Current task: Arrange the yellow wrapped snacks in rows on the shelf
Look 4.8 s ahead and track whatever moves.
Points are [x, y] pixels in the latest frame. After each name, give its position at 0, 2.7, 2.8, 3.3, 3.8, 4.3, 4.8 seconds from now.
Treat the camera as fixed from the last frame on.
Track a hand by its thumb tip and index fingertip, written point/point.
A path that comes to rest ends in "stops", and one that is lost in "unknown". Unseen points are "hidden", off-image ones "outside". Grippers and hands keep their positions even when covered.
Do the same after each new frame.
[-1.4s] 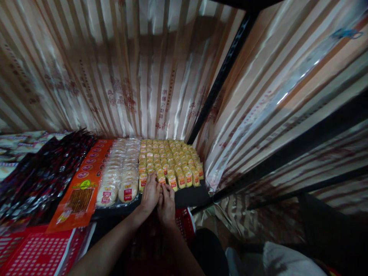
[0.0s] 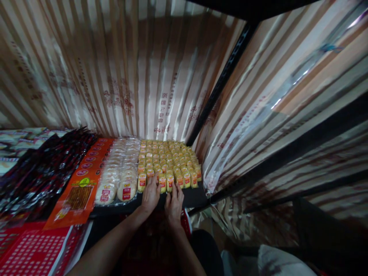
yellow wrapped snack: hidden hidden hidden hidden [146, 223] [151, 205] [149, 186]
left hand: [159, 185]/[159, 173] [145, 223]/[144, 221] [145, 224]/[143, 222] [138, 229]/[137, 228] [140, 233]/[139, 227] [147, 215]/[146, 209] [147, 194]/[147, 190]
right hand: [171, 194]/[173, 182] [146, 226]/[143, 226] [146, 228]/[143, 227] [142, 237]/[145, 223] [153, 226]/[157, 214] [151, 209]/[155, 197] [153, 197]/[153, 188]

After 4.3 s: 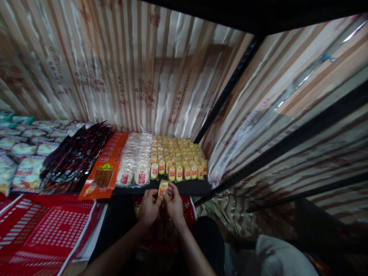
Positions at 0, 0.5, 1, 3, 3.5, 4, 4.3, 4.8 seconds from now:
yellow wrapped snack: [163, 189] [162, 174] [163, 172] stops
left hand: [161, 196]/[159, 191] [160, 180]/[160, 177] [160, 178]/[160, 171] unknown
right hand: [165, 191]/[168, 182] [166, 182]/[165, 176] [166, 182]/[164, 175] unknown

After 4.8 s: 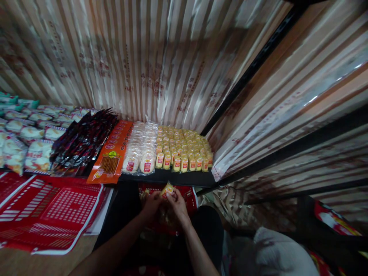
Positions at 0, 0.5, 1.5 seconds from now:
yellow wrapped snack: [167, 190] [164, 176] [161, 163]
left hand: [165, 196]/[165, 195] [158, 186]/[157, 181] [158, 181]/[162, 171]
right hand: [168, 194]/[168, 189] [165, 179]/[166, 173] [163, 173]/[160, 172]

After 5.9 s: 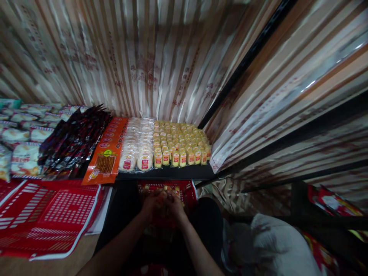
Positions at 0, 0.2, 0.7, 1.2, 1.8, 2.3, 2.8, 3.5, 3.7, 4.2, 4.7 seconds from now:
yellow wrapped snack: [162, 197] [164, 195] [168, 188] [172, 171] [167, 163] [168, 162] [172, 163] [171, 161] [171, 161] [166, 162] [174, 160]
left hand: [163, 199]/[163, 193] [166, 203]/[165, 197] [168, 194]/[167, 187] [166, 178]/[166, 170] [164, 178]/[167, 168] [164, 177]/[168, 168] [168, 176]/[169, 166] [168, 174]/[169, 165] [167, 173]/[168, 166] [160, 178]/[164, 169] [167, 173]/[171, 164]
right hand: [164, 197]/[164, 192] [166, 198]/[166, 193] [168, 195]/[168, 188] [174, 175]/[175, 167] [171, 168]/[171, 164] [170, 169]/[170, 164] [174, 169]/[176, 163] [172, 167]/[174, 161] [171, 167]/[175, 161] [166, 169]/[171, 161] [173, 165]/[177, 159]

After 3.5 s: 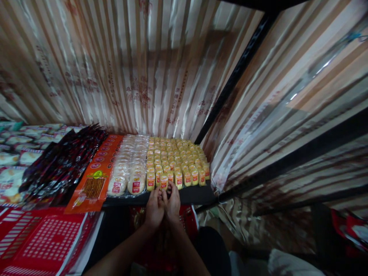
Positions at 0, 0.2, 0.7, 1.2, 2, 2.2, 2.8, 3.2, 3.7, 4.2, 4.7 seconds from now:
left hand: [159, 198]/[161, 187] [158, 197]/[161, 188] [151, 203]/[156, 192] [159, 196]/[164, 186] [162, 198]/[166, 184] [163, 198]/[166, 184] [162, 198]/[166, 183] [162, 198]/[166, 185] stops
right hand: [165, 190]/[168, 182] [163, 189]/[168, 182] [157, 192]/[164, 182] [166, 188]/[171, 180] [170, 187]/[170, 182] [171, 187]/[170, 181] [173, 190]/[171, 180] [173, 189]/[171, 177] [172, 196]/[171, 183] [171, 193]/[171, 180] [179, 196]/[178, 183]

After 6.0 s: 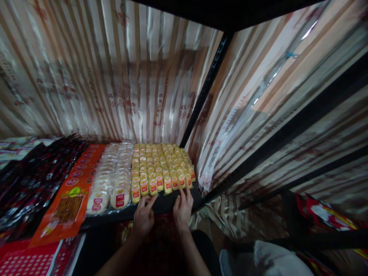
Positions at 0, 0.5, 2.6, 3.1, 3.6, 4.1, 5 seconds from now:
right hand: [179, 197]/[178, 187] [186, 193]/[187, 182] unknown

